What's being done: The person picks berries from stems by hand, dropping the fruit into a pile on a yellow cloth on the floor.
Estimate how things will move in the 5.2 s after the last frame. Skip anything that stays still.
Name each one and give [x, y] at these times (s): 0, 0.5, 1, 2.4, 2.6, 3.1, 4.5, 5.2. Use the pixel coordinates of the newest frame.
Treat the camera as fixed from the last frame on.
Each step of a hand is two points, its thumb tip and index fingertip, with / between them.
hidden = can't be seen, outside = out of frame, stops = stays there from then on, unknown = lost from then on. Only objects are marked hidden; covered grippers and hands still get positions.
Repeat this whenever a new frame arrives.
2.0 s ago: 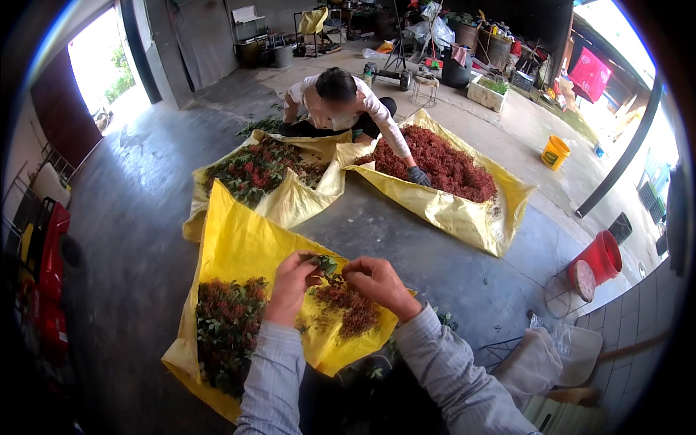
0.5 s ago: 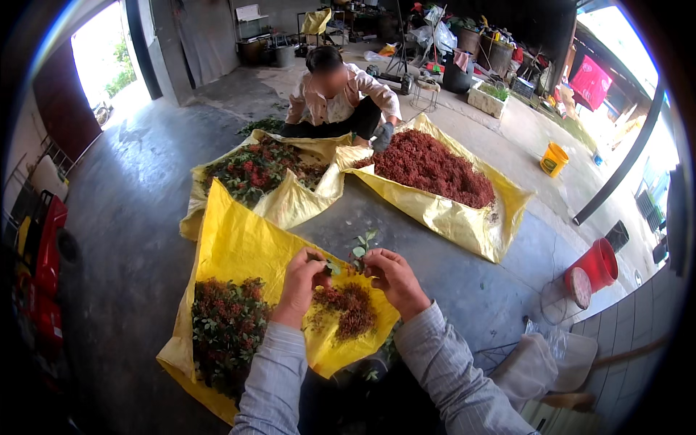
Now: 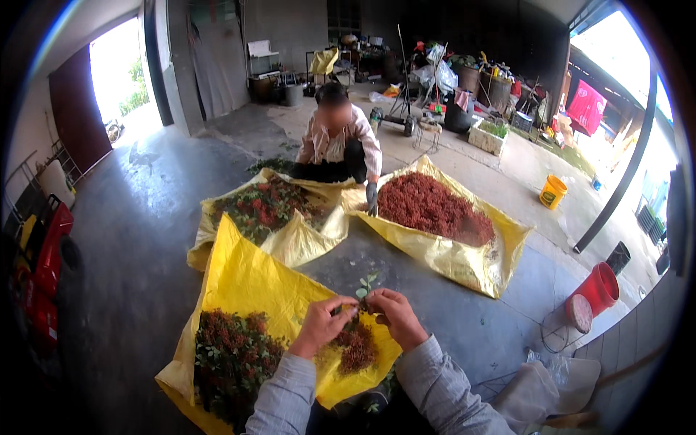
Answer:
leafy berry sprig: [364, 294] [365, 299] [337, 293] hidden hidden hidden hidden hidden
small red berry cluster: hidden hidden [416, 328] [416, 328] [416, 328] [415, 327] [378, 349] [378, 349]
left hand: [354, 312]/[355, 303] [357, 315]/[357, 304] [337, 309]/[335, 310] [373, 316]/[375, 309] [362, 319]/[363, 309] [362, 318]/[363, 310] [380, 333]/[381, 331] [375, 336]/[373, 334]
right hand: [372, 296]/[369, 298] [375, 299]/[369, 300] [343, 296]/[343, 296] [424, 357]/[427, 353] [415, 336]/[419, 326] [419, 327]/[420, 323] [391, 347]/[386, 344] [393, 350]/[388, 344]

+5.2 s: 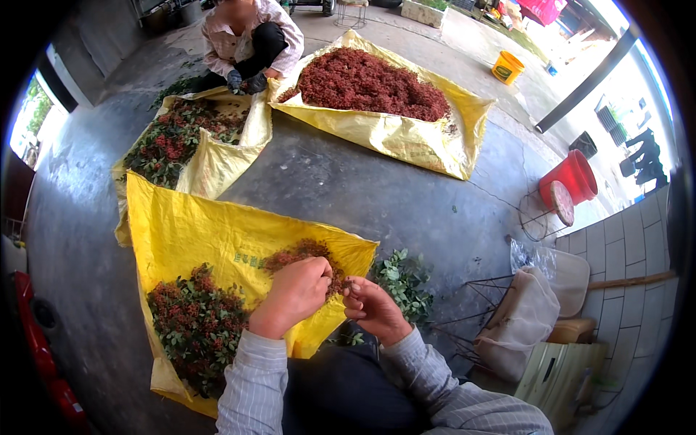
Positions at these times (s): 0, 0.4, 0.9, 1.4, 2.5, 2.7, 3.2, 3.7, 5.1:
left hand: [328, 278]/[324, 274] [329, 280]/[327, 276] [310, 285]/[311, 280] [296, 289]/[291, 282] [289, 291]/[285, 285] [292, 291]/[287, 284] [273, 289]/[267, 278] [203, 332]/[206, 322] [255, 377]/[252, 372]
right hand: [358, 288]/[349, 280] [355, 291]/[348, 281] [363, 301]/[360, 293] [377, 324]/[376, 320] [433, 293]/[429, 285] [516, 272]/[512, 264] [411, 326]/[417, 318] [404, 323]/[399, 324] [275, 308]/[271, 290]

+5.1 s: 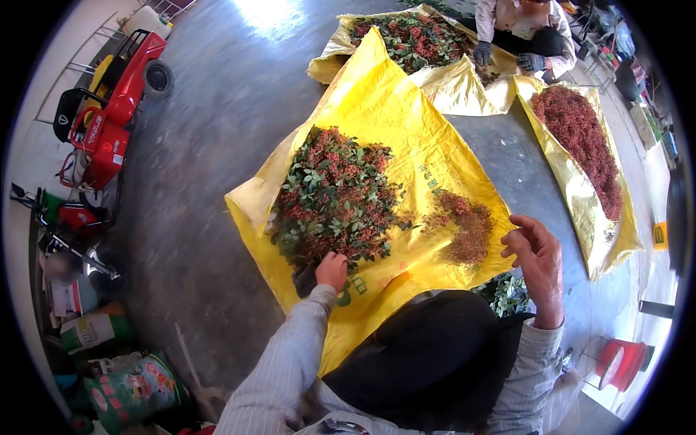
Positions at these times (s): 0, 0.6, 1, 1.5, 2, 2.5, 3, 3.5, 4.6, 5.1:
gray and black work glove: [306, 281] [310, 277] [301, 289] [317, 267] [455, 254] [547, 245] [541, 248] [515, 251] [519, 302] [527, 268]
left hand: [342, 266]/[343, 261] [309, 283]/[299, 279] [293, 286]/[299, 281] [302, 265]/[314, 259] [435, 254]/[458, 227] [508, 210]/[506, 203] [527, 255]/[526, 247] [508, 242]/[508, 240] [537, 302]/[539, 296] [491, 293]/[495, 290]
right hand: [513, 234]/[511, 220] [511, 243]/[509, 229] [500, 251]/[500, 237] [488, 275]/[490, 259] [465, 282]/[451, 268] [566, 249]/[557, 234] [547, 259]/[528, 253] [514, 264]/[517, 258] [516, 272]/[516, 262] [518, 269]/[518, 262]

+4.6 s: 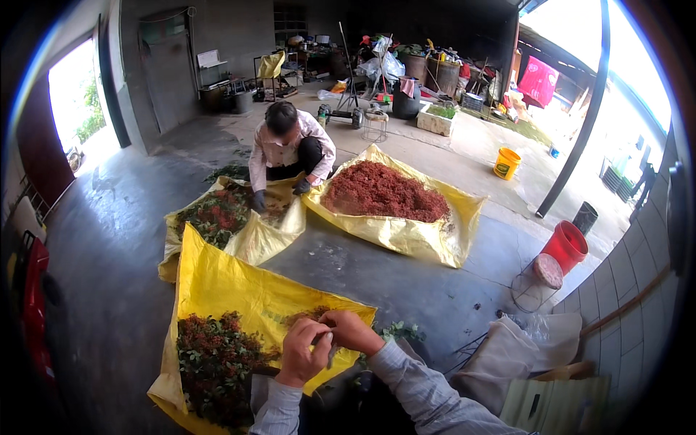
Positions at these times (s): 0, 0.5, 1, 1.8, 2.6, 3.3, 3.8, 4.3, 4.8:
gray and black work glove: [325, 343] [321, 322] [318, 305] [298, 306] [312, 316] [313, 319] [307, 326] [312, 332] [315, 338]
left hand: [326, 334]/[325, 330] [332, 353]/[335, 349] [313, 325]/[314, 321] [297, 309]/[304, 297] [314, 311]/[325, 304] [318, 312]/[322, 306] [335, 313]/[323, 307] [333, 325]/[321, 308] [345, 342]/[340, 336]
right hand: [320, 330]/[320, 325] [321, 327]/[322, 323] [321, 330]/[322, 325] [313, 340]/[315, 336] [315, 353]/[318, 350] [314, 366]/[318, 362] [324, 340]/[328, 333] [334, 343]/[329, 338] [336, 347]/[332, 340]

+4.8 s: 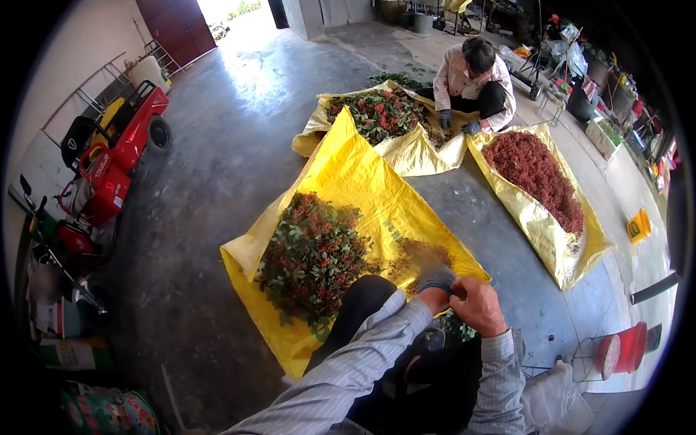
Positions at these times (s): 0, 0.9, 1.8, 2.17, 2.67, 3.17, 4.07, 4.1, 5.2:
gray and black work glove: [435, 276] [451, 276] hidden hidden hidden hidden hidden hidden hidden
leafy berry sprig: hidden hidden hidden hidden hidden [333, 239] [446, 229] [447, 229] [453, 241]
left hand: [454, 295]/[452, 287] [468, 288]/[464, 278] [343, 244]/[338, 241] [343, 240]/[334, 225] [340, 238]/[339, 240] [327, 227]/[327, 224] [435, 219]/[440, 212] [436, 219]/[441, 212] [451, 237]/[458, 231]
right hand: [454, 297]/[455, 288] [453, 303]/[448, 300] [471, 248]/[471, 244] [462, 247]/[461, 242] [451, 256]/[451, 250] [454, 238]/[451, 235] [470, 246]/[465, 242] [470, 246]/[466, 243] [475, 243]/[472, 243]

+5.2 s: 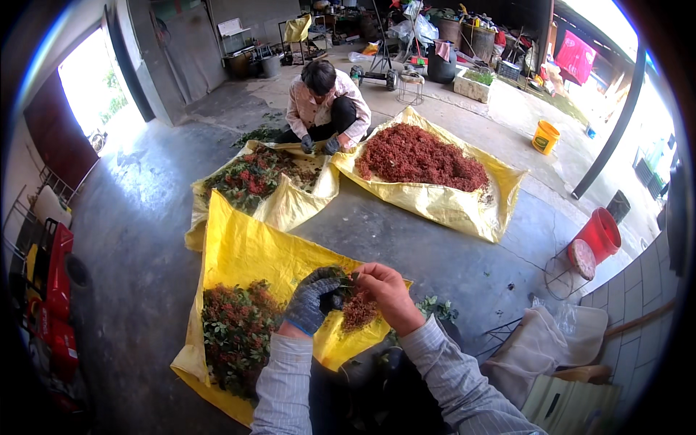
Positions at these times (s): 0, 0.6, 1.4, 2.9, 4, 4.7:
leafy berry sprig: [339, 283] [348, 282] [336, 275] [340, 283] [353, 282] [358, 277]
left hand: [336, 280]/[342, 270] [343, 282]/[346, 278] [322, 271]/[328, 255] [340, 281]/[341, 279] [347, 283]/[347, 279] [352, 285]/[355, 283]
right hand: [360, 275]/[358, 276] [356, 288]/[354, 286] [351, 284]/[350, 283] [368, 287]/[373, 285] [365, 279]/[362, 284] [386, 266]/[383, 267]

